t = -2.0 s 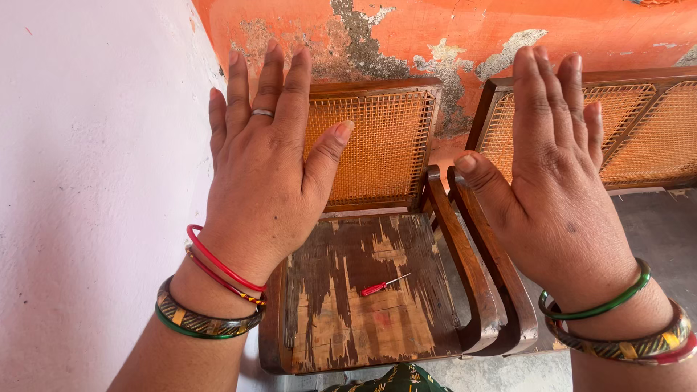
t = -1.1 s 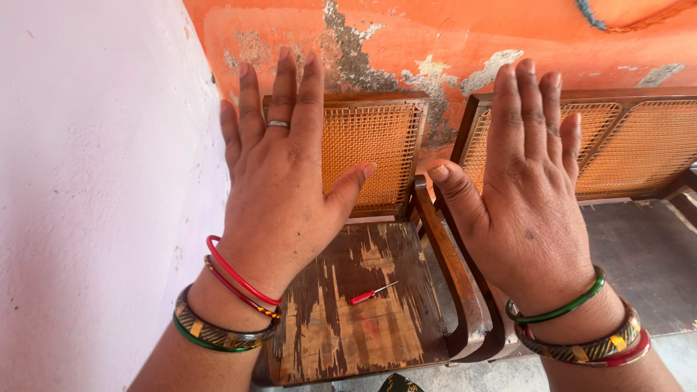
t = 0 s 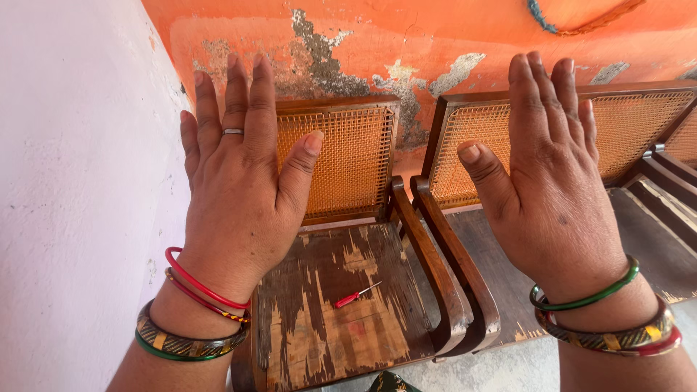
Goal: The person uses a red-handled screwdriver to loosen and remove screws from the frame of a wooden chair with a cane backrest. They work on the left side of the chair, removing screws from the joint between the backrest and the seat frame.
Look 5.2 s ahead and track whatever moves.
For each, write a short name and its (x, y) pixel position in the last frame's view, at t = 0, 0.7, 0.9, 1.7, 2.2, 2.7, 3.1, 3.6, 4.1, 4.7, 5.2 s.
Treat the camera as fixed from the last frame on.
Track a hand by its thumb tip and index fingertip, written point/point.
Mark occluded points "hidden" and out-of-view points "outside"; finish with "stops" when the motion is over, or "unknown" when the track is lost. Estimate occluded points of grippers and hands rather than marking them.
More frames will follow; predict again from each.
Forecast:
red-handled screwdriver: (356, 295) (356, 295) (356, 295) (356, 295) (356, 295) (356, 295) (356, 295) (356, 295) (338, 288) (347, 282) (355, 278)
left hand: (313, 142)/(258, 63) (343, 190)/(292, 124) (356, 198)/(306, 135) (335, 241)/(306, 207) (326, 247)/(304, 227) (315, 253)/(294, 238) (312, 259)/(290, 242) (318, 274)/(298, 259) (317, 272)/(300, 259) (322, 273)/(305, 257) (326, 273)/(308, 260)
right hand: (464, 146)/(530, 65) (421, 190)/(460, 106) (428, 205)/(452, 122) (393, 239)/(414, 190) (351, 250)/(366, 215) (342, 264)/(348, 235) (340, 276)/(341, 252) (354, 318)/(345, 293) (356, 277)/(357, 265) (361, 261)/(366, 260) (367, 263)/(369, 262)

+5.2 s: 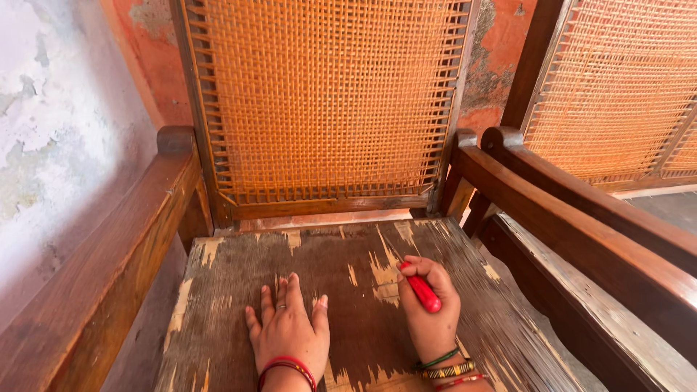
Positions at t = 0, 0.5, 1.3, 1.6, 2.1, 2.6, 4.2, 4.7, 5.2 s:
red-handled screwdriver: (409, 272) (426, 270) (426, 275) (406, 273) (395, 279) (231, 214) hidden (244, 211) (244, 200)
left hand: (320, 300)/(288, 275) (350, 305)/(307, 263) (259, 158)/(257, 95) (204, 156)/(203, 103) (198, 170)/(197, 130) (187, 178)/(190, 137) (190, 162)/(200, 112) (189, 184)/(212, 150) (245, 211)/(247, 198)
right hand: (401, 279)/(407, 275) (407, 283)/(418, 270) (411, 275)/(419, 273) (396, 272)/(403, 268) (388, 286)/(392, 275) (232, 226)/(238, 215) (245, 205)/(248, 198) (239, 215)/(256, 213) (246, 211)/(257, 196)

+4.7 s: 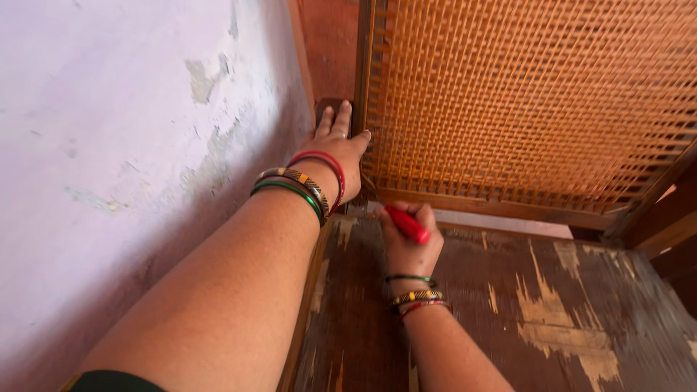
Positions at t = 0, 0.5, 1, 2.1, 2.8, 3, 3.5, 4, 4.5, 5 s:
red-handled screwdriver: (396, 215) (407, 208) hidden (382, 224) (386, 224) (383, 226) (383, 228) (375, 238) (381, 229) (383, 225)
left hand: (341, 171)/(366, 131) (408, 225)/(410, 206) (409, 242)/(409, 229) (338, 157)/(359, 94) (336, 157)/(358, 95) (341, 157)/(360, 95) (342, 157)/(359, 95) (345, 158)/(361, 96) (343, 158)/(359, 94) (339, 161)/(358, 93)
right hand: (380, 208)/(399, 209) (385, 202)/(400, 187) (403, 197)/(378, 196) (380, 228)/(381, 215) (384, 229)/(385, 214) (381, 227)/(384, 217) (379, 232)/(379, 212) (379, 229)/(374, 218) (381, 231)/(380, 218) (379, 230)/(381, 214)

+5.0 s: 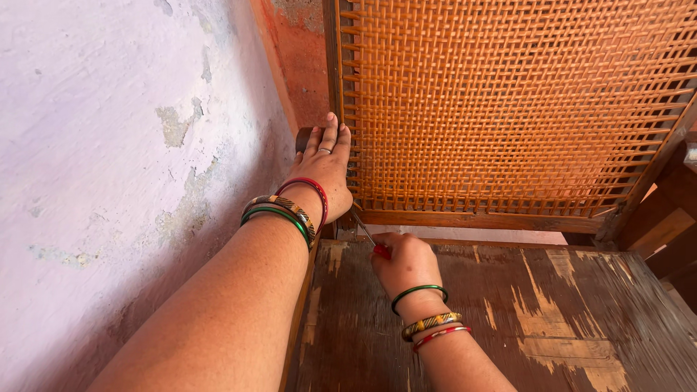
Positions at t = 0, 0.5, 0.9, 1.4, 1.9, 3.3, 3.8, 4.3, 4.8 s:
red-handled screwdriver: (379, 249) (374, 251) (370, 250) (379, 248) (380, 259) (371, 254) (371, 254) (372, 249) (375, 267)

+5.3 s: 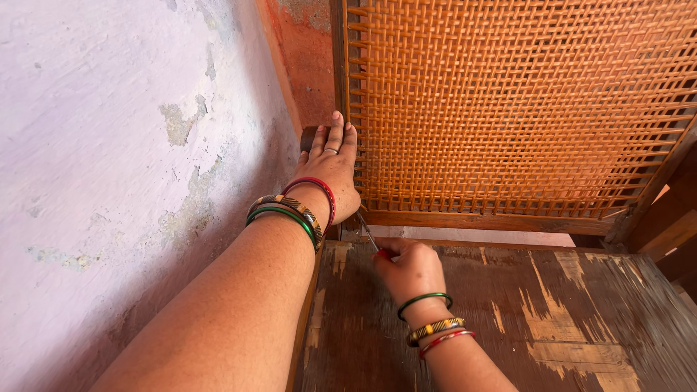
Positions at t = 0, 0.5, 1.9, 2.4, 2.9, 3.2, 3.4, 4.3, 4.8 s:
red-handled screwdriver: (382, 253) (381, 260) (379, 267) (383, 255) (381, 255) (376, 267) (386, 258) (372, 268) (385, 259)
left hand: (335, 192)/(348, 124) (337, 189)/(348, 123) (339, 192)/(350, 123) (344, 192)/(351, 123) (345, 195)/(351, 123) (346, 194)/(352, 124) (348, 195)/(351, 123) stops
right hand: (377, 259)/(380, 241) (378, 242)/(377, 241) (375, 251)/(376, 245) (378, 260)/(379, 239) (376, 254)/(379, 237) (380, 252)/(374, 246) (379, 261)/(382, 242) (374, 249)/(368, 244) (385, 262)/(380, 239)

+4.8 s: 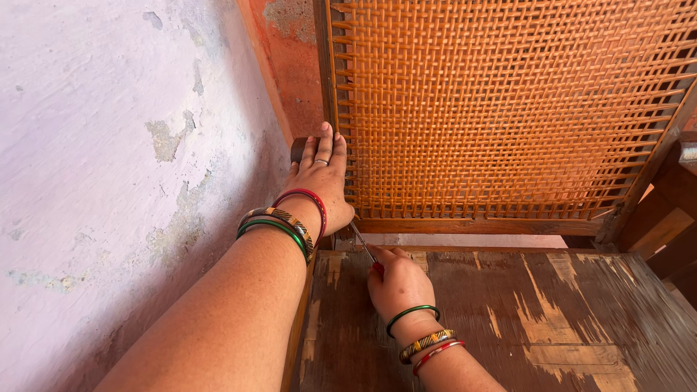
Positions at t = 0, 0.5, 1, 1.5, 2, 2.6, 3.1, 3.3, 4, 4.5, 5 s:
red-handled screwdriver: (377, 267) (370, 281) (376, 270) (371, 256) (367, 280) (377, 278) (373, 260) (367, 250) (367, 271) (371, 262) (364, 275)
right hand: (377, 270)/(371, 247) (364, 266)/(362, 252) (370, 273)/(371, 252) (378, 271)/(370, 246) (363, 264)/(361, 251) (374, 266)/(371, 253) (375, 267)/(370, 245) (378, 270)/(371, 246) (365, 273)/(364, 255) (375, 271)/(368, 246) (370, 263)/(361, 251)

